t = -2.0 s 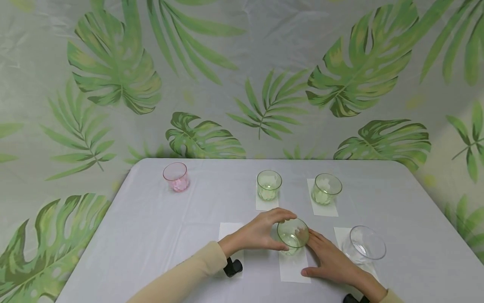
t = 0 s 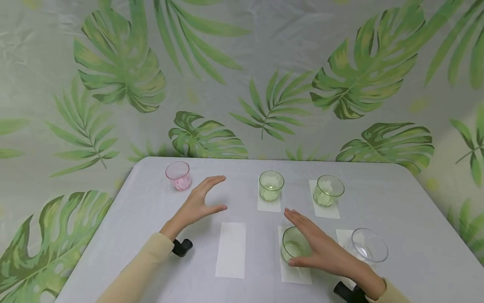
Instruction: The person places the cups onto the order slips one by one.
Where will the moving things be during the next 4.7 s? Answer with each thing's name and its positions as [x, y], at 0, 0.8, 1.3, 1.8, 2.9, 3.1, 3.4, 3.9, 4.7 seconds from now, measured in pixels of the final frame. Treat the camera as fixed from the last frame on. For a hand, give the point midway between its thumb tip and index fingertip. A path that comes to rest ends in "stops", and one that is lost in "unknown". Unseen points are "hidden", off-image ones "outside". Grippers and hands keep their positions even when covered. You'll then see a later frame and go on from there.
pink glass cup: [179, 176] [179, 176] [179, 176] [179, 175] [182, 177] [184, 177] [189, 179] [195, 183] [207, 197]
left hand: [230, 192] [185, 174] [179, 172] [180, 173] [186, 172] [188, 174] [193, 176] [198, 180] [211, 194]
right hand: [289, 234] [252, 234] [238, 237] [237, 243] unknown

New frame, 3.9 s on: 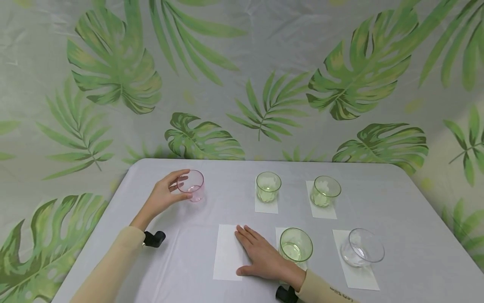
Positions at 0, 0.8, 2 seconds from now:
pink glass cup: [192, 185] [204, 199] [223, 231]
left hand: [195, 182] [208, 196] [226, 226]

